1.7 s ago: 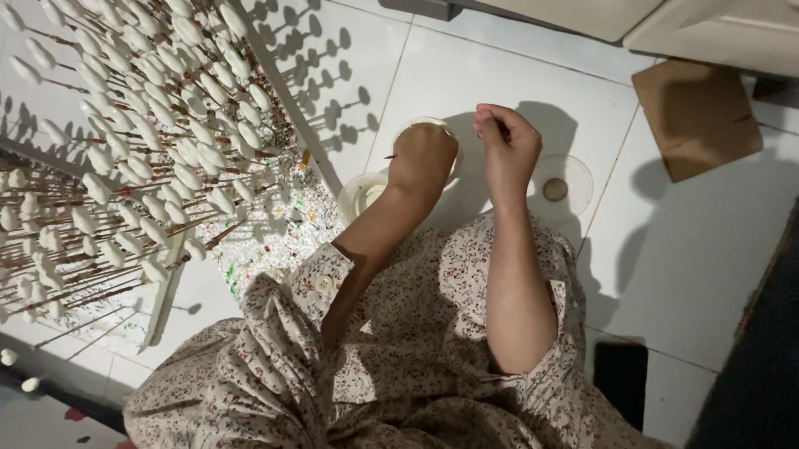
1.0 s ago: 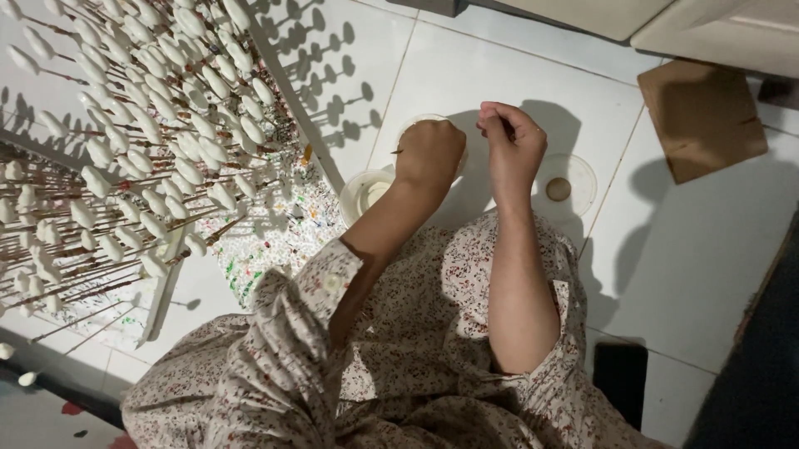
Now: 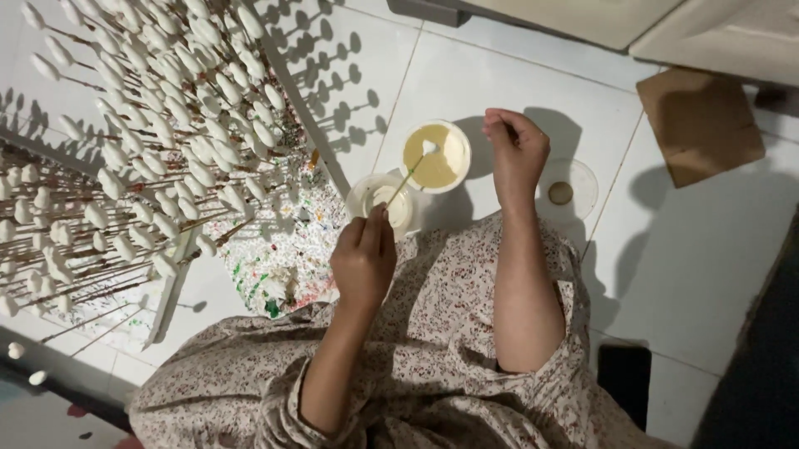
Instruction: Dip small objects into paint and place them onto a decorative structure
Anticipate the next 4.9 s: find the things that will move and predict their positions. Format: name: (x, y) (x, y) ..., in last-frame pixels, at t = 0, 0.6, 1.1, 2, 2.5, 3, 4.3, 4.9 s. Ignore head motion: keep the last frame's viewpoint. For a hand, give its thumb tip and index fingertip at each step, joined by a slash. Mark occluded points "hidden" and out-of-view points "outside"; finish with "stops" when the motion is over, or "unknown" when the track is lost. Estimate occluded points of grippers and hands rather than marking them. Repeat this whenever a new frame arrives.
thin stick with a white molded tip: (408, 176) (406, 175) (420, 175) (414, 179) (420, 184) (414, 199) (368, 194) (371, 203)
left hand: (382, 216)/(381, 208) (374, 220)/(373, 210) (391, 218)/(389, 208) (380, 223)/(379, 212) (378, 226)/(381, 214) (376, 237)/(373, 229) (393, 208)/(404, 206) (381, 209)/(397, 208)

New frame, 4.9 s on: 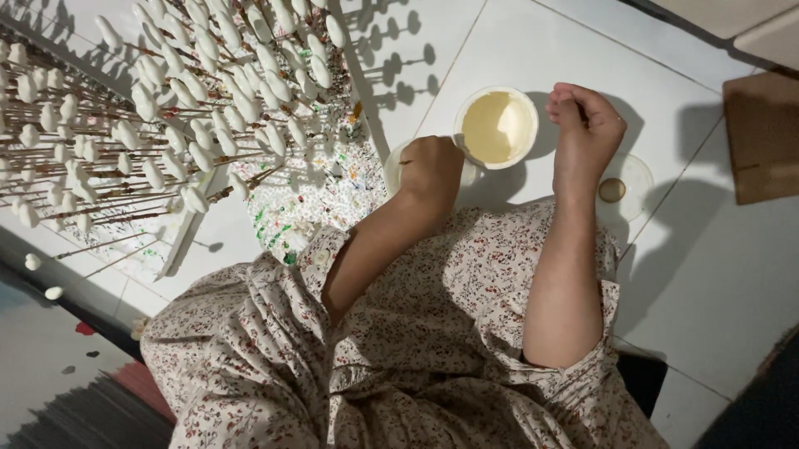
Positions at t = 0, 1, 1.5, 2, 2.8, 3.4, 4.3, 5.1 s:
thin stick with a white molded tip: (406, 162) (394, 189) (387, 188) (387, 200) (336, 137) (305, 136) (311, 126) (307, 116)
left hand: (415, 170)/(431, 172) (373, 224)/(373, 213) (373, 222)/(371, 210) (384, 237)/(386, 224) (312, 196)/(314, 189) (311, 180)/(311, 173) stops
right hand: (567, 98)/(561, 89) (568, 105)/(568, 92) (507, 156)/(509, 146) (398, 201)/(403, 200) (350, 139)/(346, 135) (332, 134)/(326, 136) (337, 131)/(332, 130) (333, 124)/(328, 120)

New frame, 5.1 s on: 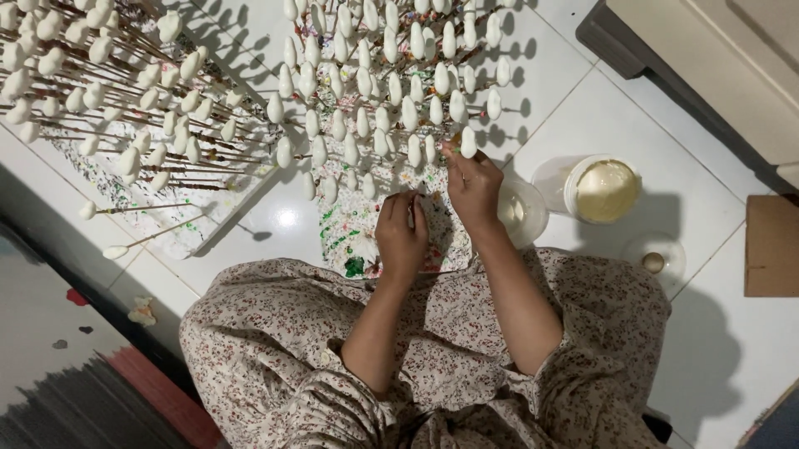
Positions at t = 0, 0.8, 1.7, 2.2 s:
left hand: (414, 201)/(415, 193) (414, 200)/(416, 193) (246, 170)/(244, 166) (264, 153)/(265, 149)
right hand: (446, 153)/(443, 148) (443, 154)/(438, 156) (310, 202)/(301, 186) (290, 168)/(281, 144)

